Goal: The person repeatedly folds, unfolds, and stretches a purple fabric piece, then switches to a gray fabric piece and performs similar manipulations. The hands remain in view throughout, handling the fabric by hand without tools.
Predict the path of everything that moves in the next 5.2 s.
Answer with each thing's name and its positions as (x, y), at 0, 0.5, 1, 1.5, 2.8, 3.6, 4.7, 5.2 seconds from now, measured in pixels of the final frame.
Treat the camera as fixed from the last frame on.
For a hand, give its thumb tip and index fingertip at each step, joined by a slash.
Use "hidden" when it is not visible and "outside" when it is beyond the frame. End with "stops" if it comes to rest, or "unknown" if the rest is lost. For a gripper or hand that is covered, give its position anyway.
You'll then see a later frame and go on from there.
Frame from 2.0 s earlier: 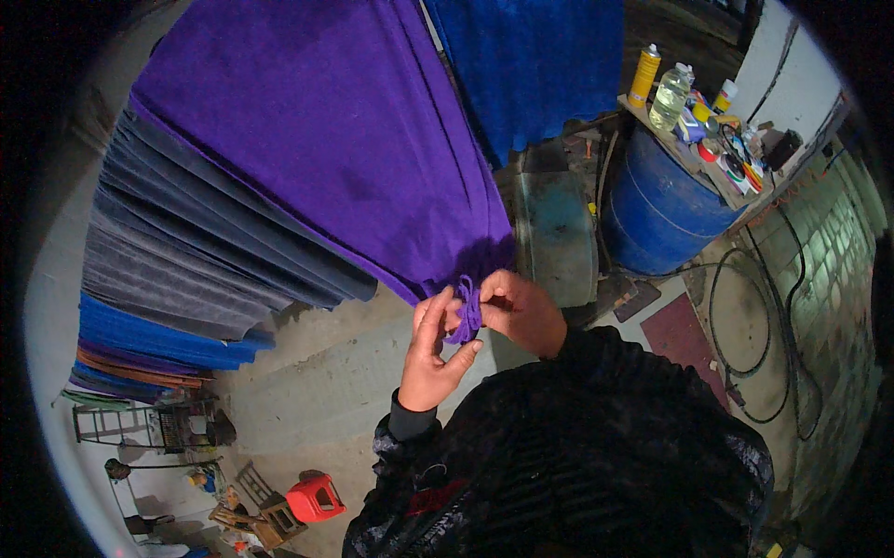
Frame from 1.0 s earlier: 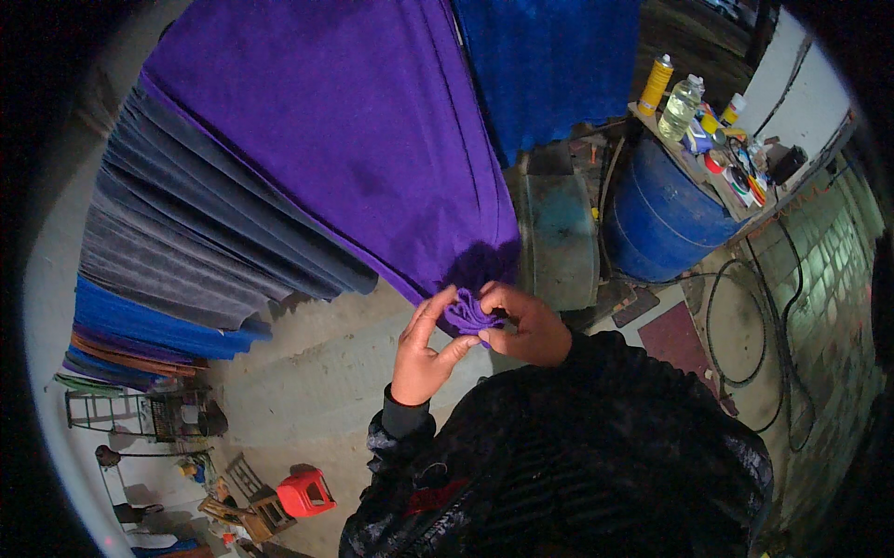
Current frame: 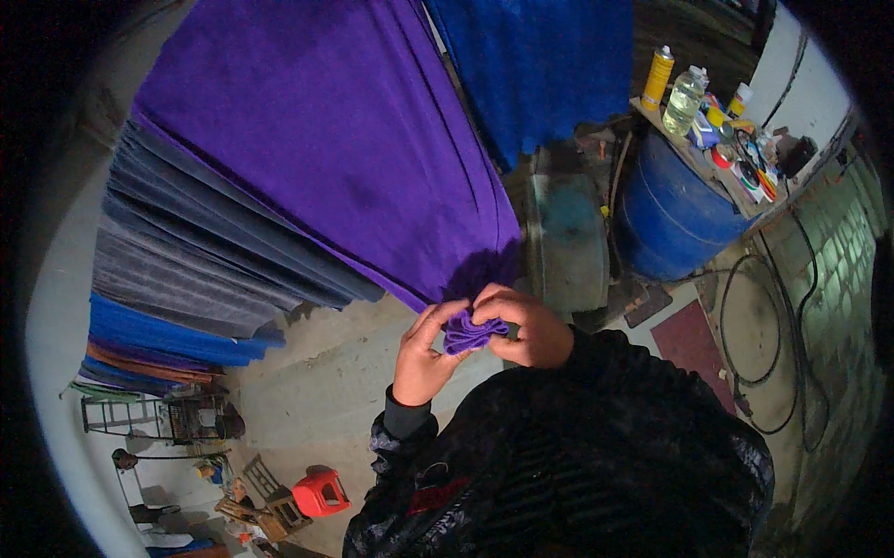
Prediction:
purple towel: (363, 145) (361, 143) (365, 169) (351, 132) (342, 150) (345, 156) stops
left hand: (478, 342)/(459, 307) (470, 335)/(451, 321) (457, 349)/(439, 338) (474, 328)/(452, 297) (262, 394)/(271, 388) (289, 359)/(295, 356) (431, 338)/(426, 332) (422, 341)/(422, 346)
right hand: (491, 339)/(476, 321) (491, 358)/(464, 300) (482, 338)/(467, 315) (465, 331)/(460, 292) (474, 254)/(473, 230) (471, 244)/(477, 236) (448, 327)/(432, 300) (442, 330)/(441, 307)

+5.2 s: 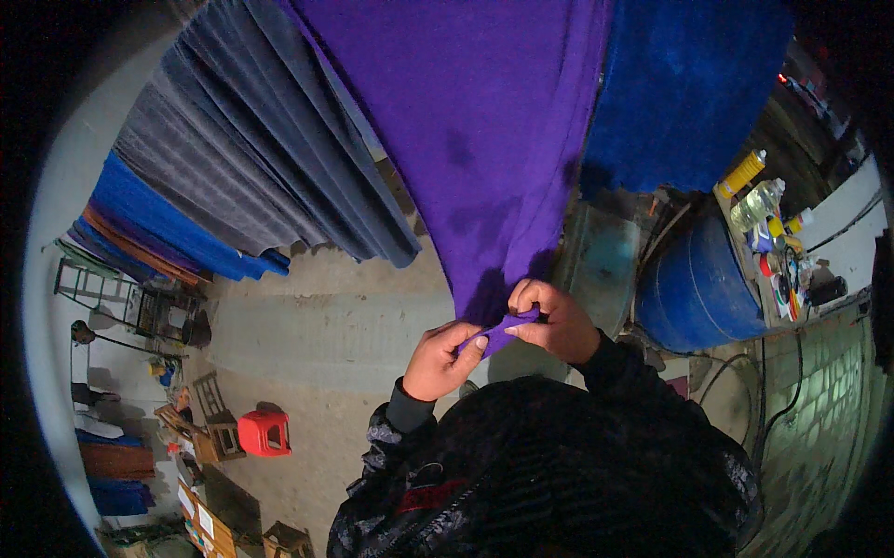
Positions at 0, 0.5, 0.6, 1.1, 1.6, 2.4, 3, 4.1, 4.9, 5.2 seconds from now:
left hand: (483, 339)/(478, 343) (470, 321)/(470, 316) (470, 320)/(469, 316) (488, 328)/(482, 317) (485, 322)/(486, 308) (477, 316)/(475, 311) (494, 330)/(486, 317) (479, 318)/(474, 315) (477, 324)/(473, 312) (454, 314)/(454, 305)
right hand: (510, 336)/(519, 313) (521, 338)/(517, 312) (507, 353)/(498, 321) (496, 345)/(490, 314) (506, 333)/(510, 314) (504, 366)/(501, 341) (503, 349)/(511, 325) (503, 363)/(503, 339) (512, 337)/(518, 317) (523, 331)/(531, 310)

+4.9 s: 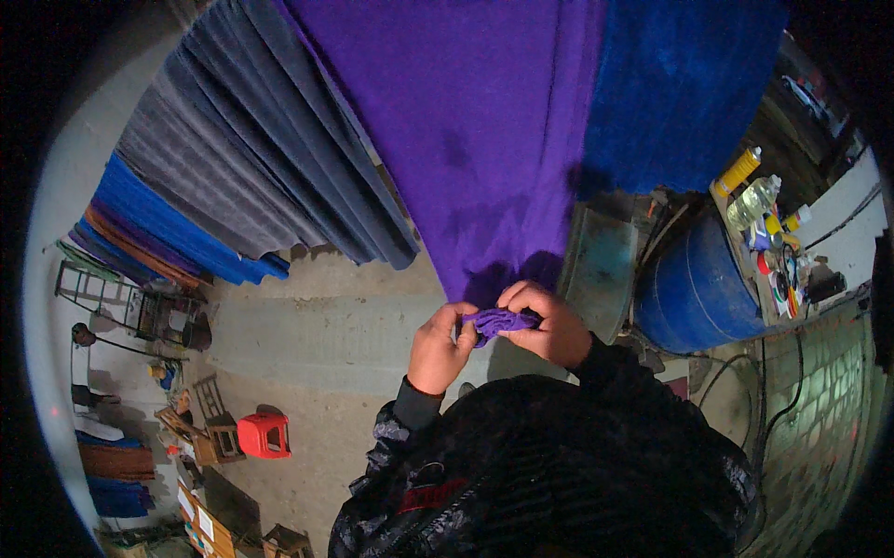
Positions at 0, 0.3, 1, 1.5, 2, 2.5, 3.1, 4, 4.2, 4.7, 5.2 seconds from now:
left hand: (471, 322)/(468, 310) (449, 312)/(449, 303) (480, 329)/(472, 321) (469, 325)/(467, 315) (468, 316)/(463, 310) (472, 319)/(474, 311) (475, 323)/(477, 314) (475, 320)/(477, 313) (476, 324)/(479, 315) (501, 352)/(488, 308) (476, 334)/(470, 305)
right hand: (505, 333)/(511, 314) (516, 328)/(524, 306) (494, 354)/(490, 321) (506, 333)/(511, 310) (500, 370)/(486, 346) (497, 348)/(492, 319) (500, 340)/(501, 311) (497, 347)/(493, 317) (496, 343)/(502, 310) (500, 335)/(509, 312) (505, 327)/(514, 310)

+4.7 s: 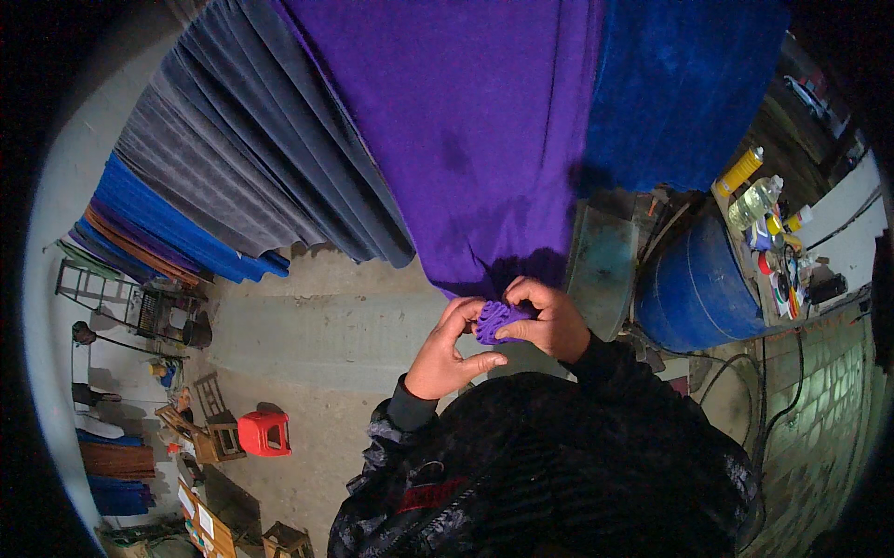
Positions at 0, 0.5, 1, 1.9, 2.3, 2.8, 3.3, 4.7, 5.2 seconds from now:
left hand: (500, 352)/(488, 309) (475, 334)/(469, 305) (468, 327)/(458, 297) (476, 317)/(460, 305) (477, 317)/(459, 303) (478, 316)/(458, 300) (485, 330)/(472, 303) (501, 348)/(488, 304) (490, 345)/(479, 314)
right hand: (499, 336)/(509, 312) (504, 327)/(514, 310) (501, 328)/(511, 309) (493, 336)/(494, 318) (492, 344)/(494, 333) (497, 329)/(496, 315) (496, 325)/(498, 300) (506, 342)/(498, 315) (503, 348)/(493, 314)

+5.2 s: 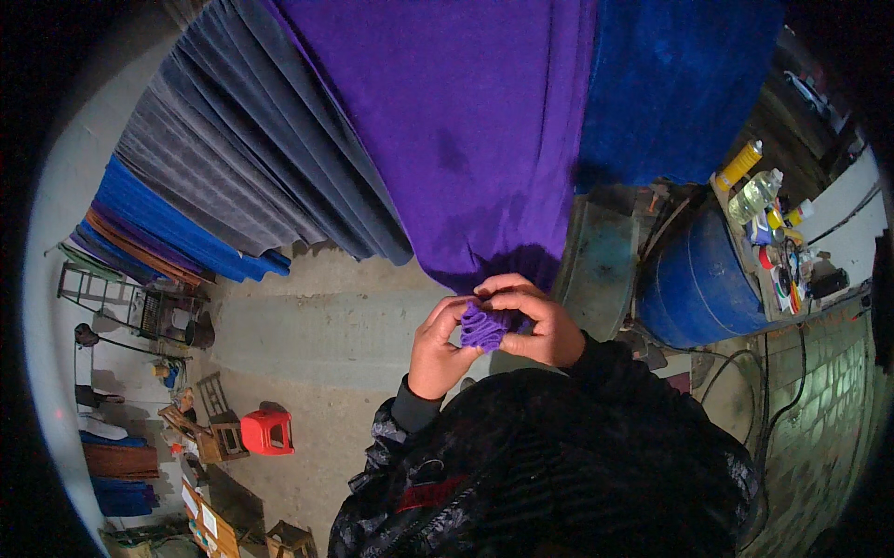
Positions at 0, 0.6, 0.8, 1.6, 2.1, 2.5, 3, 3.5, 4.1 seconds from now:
left hand: (487, 340)/(475, 308) (486, 345)/(476, 310) (482, 345)/(472, 306) (456, 313)/(458, 304) (461, 315)/(468, 305) (483, 341)/(476, 287) (487, 329)/(483, 295) (488, 327)/(474, 296) (463, 320)/(436, 303)
right hand: (500, 343)/(489, 308) (501, 336)/(487, 302) (497, 334)/(484, 302) (498, 334)/(487, 305) (500, 328)/(485, 306) (501, 324)/(487, 305) (498, 322)/(486, 300) (487, 339)/(487, 301) (534, 277)/(541, 264)

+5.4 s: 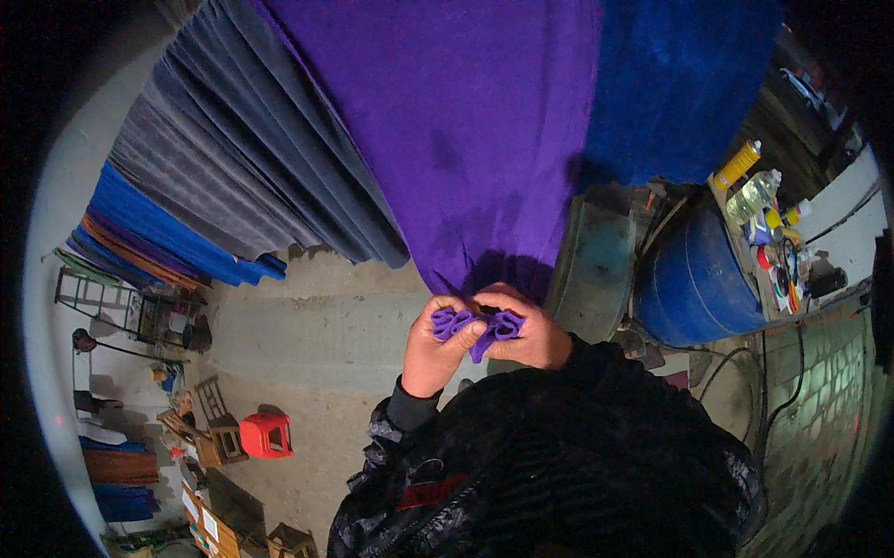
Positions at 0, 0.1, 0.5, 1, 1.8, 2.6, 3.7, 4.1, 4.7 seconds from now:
purple towel: (458, 128) (458, 129) (458, 129) (452, 130) (455, 87) (460, 72) (426, 80) (431, 71) (442, 105)
left hand: (481, 325)/(465, 312) (481, 325)/(465, 311) (460, 319)/(444, 304) (470, 328)/(458, 310) (470, 331)/(465, 313) (492, 339)/(488, 298) (347, 296)/(352, 286) (347, 294)/(356, 287) (324, 277)/(337, 270)
right hand: (482, 352)/(478, 309) (488, 348)/(483, 313) (530, 293)/(526, 269) (496, 323)/(499, 295) (491, 336)/(492, 313) (500, 336)/(494, 309) (421, 311)/(417, 288) (431, 303)/(414, 281) (503, 264)/(506, 256)

